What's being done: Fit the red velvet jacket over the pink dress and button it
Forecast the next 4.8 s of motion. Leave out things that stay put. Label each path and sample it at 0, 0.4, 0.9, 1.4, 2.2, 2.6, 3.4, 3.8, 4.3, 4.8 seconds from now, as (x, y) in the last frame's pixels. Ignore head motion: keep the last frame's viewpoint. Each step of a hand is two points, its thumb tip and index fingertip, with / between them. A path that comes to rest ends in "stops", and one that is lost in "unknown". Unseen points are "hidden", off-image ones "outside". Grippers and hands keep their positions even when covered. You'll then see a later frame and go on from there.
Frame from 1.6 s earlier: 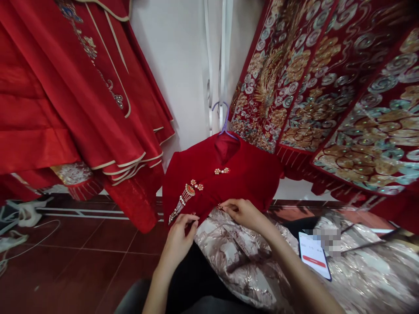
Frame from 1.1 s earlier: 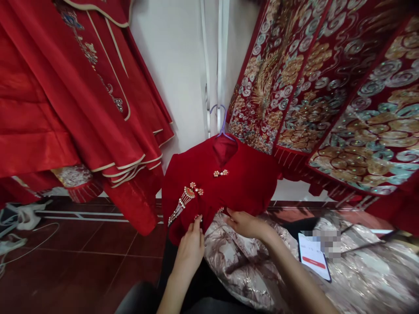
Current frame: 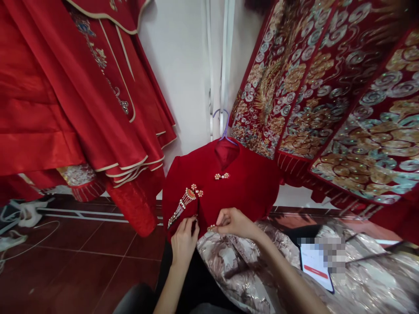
left hand: (195, 223)/(196, 220) (197, 221)/(198, 218) (198, 222)/(198, 219) (201, 224)/(200, 219) (197, 222)/(197, 218) (202, 224)/(201, 221) (195, 196)/(197, 194) (197, 191)/(199, 190) (208, 183)/(212, 184) (225, 181)/(226, 180)
right hand: (215, 228)/(219, 225) (210, 224)/(213, 222) (209, 224)/(206, 217) (205, 221)/(202, 219) (218, 209)/(216, 209) (208, 222)/(209, 218) (223, 231)/(222, 226) (222, 230)/(221, 225) (226, 236)/(224, 230) (238, 240)/(228, 233)

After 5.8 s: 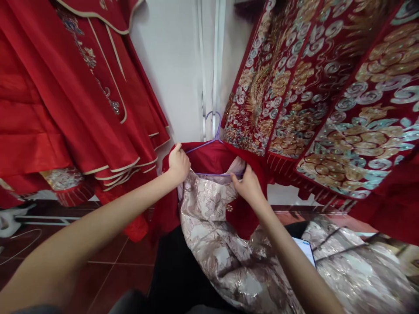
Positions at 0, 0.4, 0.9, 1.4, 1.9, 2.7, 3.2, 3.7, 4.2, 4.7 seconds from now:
red velvet jacket: (215, 162) (215, 161) (214, 163) (253, 224) stops
pink brocade dress: (221, 243) (221, 243) (221, 236) (217, 235) (219, 240) (220, 236) (223, 238) (220, 238) (219, 236) (217, 233)
left hand: (195, 159)/(189, 169) (193, 161)/(183, 158) (187, 161)/(179, 168) (178, 159)/(176, 166) (177, 180)/(176, 184) (192, 169)/(195, 175) (191, 172)/(194, 178) (193, 173)/(191, 181) (190, 171)/(191, 176) (165, 174)/(165, 170)
right hand: (233, 173)/(244, 162) (246, 164)/(254, 153) (240, 162)/(250, 156) (256, 161)/(252, 159) (260, 188)/(258, 189) (268, 185)/(269, 173) (282, 186)/(282, 181) (255, 167)/(253, 161) (251, 165)/(252, 162) (255, 157)/(257, 159)

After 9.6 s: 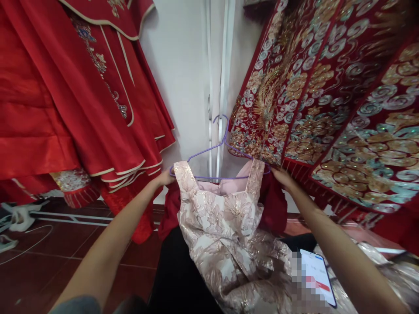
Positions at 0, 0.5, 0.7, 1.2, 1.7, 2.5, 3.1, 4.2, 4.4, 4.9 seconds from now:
red velvet jacket: (272, 208) (222, 175) (221, 174) (224, 171) (224, 188) (222, 194) stops
left hand: (182, 176)/(179, 173) (176, 151)/(173, 152) (176, 150)/(173, 150) (185, 174)/(181, 172) (213, 188)/(213, 182) (215, 189)/(214, 184) (218, 191)/(217, 188) (214, 191)/(220, 186) (215, 194)/(220, 187) (218, 203)/(224, 198)

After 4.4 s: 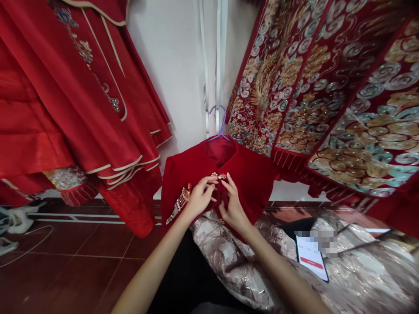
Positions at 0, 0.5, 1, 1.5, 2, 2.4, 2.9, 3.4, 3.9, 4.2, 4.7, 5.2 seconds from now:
left hand: (214, 186)/(218, 179) (217, 195)/(223, 190) (208, 198)/(209, 196) (194, 197)/(192, 191) (194, 194)/(193, 189) (194, 197)/(193, 190) (197, 227)/(196, 224) (198, 224)/(200, 215) (198, 220)/(200, 215) (197, 219)/(196, 216) (198, 220)/(197, 216) (189, 218)/(187, 212)
right hand: (222, 202)/(223, 182) (247, 197)/(246, 192) (221, 219)/(220, 207) (203, 194)/(203, 185) (200, 190)/(198, 179) (201, 191)/(198, 183) (222, 213)/(219, 211) (212, 221)/(212, 217) (212, 223)/(212, 220) (202, 217)/(203, 216) (202, 216)/(202, 215) (208, 209)/(205, 210)

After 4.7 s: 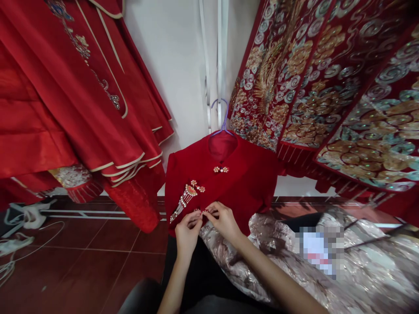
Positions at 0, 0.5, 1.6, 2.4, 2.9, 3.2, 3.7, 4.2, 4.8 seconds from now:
left hand: (202, 217)/(200, 212) (193, 215)/(191, 209) (201, 217)/(200, 216) (199, 189)/(199, 187) (211, 181)/(213, 183) (224, 173)/(223, 169) (225, 173)/(226, 175) stops
right hand: (205, 212)/(206, 211) (212, 206)/(209, 206) (206, 214)/(206, 212) (223, 224)/(221, 220) (228, 229)/(225, 224) (239, 231)/(234, 226) (236, 211)/(231, 206) (237, 193)/(234, 193) (238, 193)/(235, 193)

